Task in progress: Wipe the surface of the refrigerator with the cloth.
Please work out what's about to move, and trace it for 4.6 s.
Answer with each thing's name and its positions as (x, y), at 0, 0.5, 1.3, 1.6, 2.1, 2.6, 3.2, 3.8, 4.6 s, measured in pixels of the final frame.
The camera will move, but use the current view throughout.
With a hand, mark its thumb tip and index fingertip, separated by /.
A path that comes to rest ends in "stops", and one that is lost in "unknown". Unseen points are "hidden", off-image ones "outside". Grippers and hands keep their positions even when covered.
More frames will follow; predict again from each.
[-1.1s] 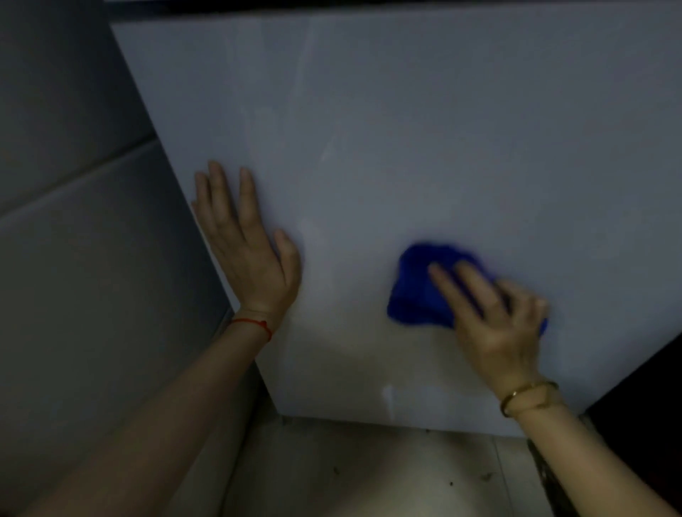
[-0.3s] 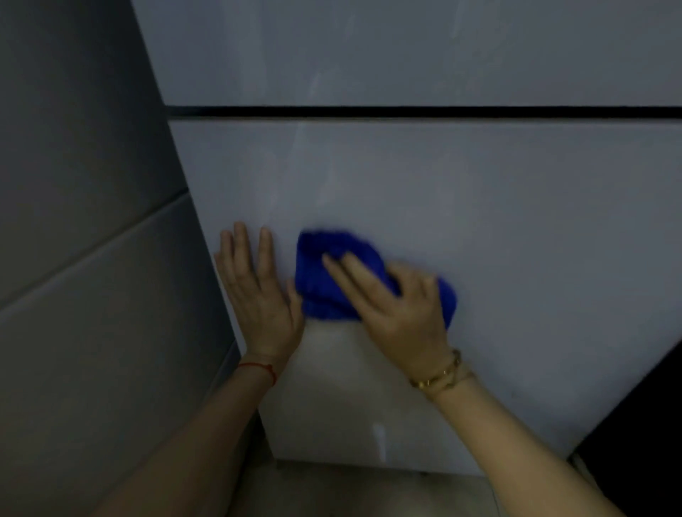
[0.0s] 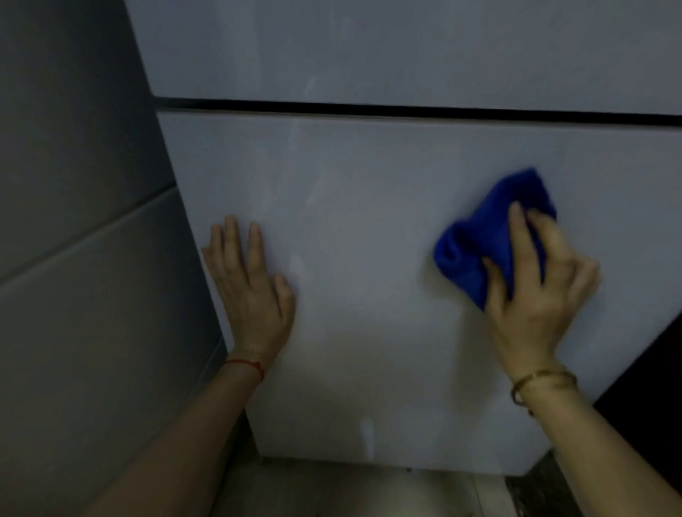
blue cloth: (499, 237) (553, 276) (469, 382) (524, 357) (492, 381) (466, 419) (445, 352) (375, 356) (411, 374)
left hand: (273, 263)/(247, 221) (310, 263)/(295, 219) (306, 268)/(289, 222) (303, 265)/(283, 222) (368, 324)/(387, 294) (381, 342)/(400, 312) (378, 333)/(401, 310) (284, 275)/(262, 234) (284, 276)/(267, 238)
right hand: (490, 250)/(518, 215) (543, 287)/(590, 260) (473, 390)/(488, 365) (520, 361)/(550, 342) (489, 383)/(524, 374) (464, 424)/(493, 428) (436, 359)/(469, 341) (376, 355)/(358, 346) (415, 366)/(391, 360)

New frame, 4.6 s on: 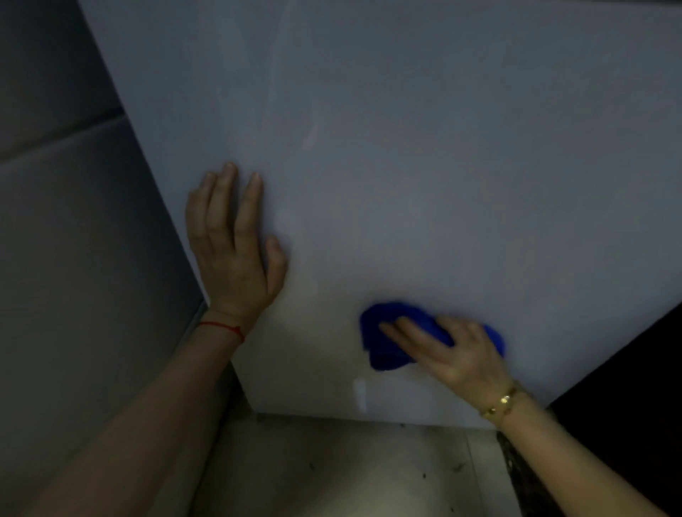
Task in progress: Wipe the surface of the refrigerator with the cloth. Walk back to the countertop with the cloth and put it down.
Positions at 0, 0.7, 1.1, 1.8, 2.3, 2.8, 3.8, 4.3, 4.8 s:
blue cloth: (413, 334) (396, 309) outside hidden hidden hidden hidden hidden hidden
left hand: (268, 223)/(245, 174) (269, 227)/(250, 181) (285, 195)/(318, 184) unknown
right hand: (418, 325)/(392, 319) (417, 309)/(386, 287) outside unknown

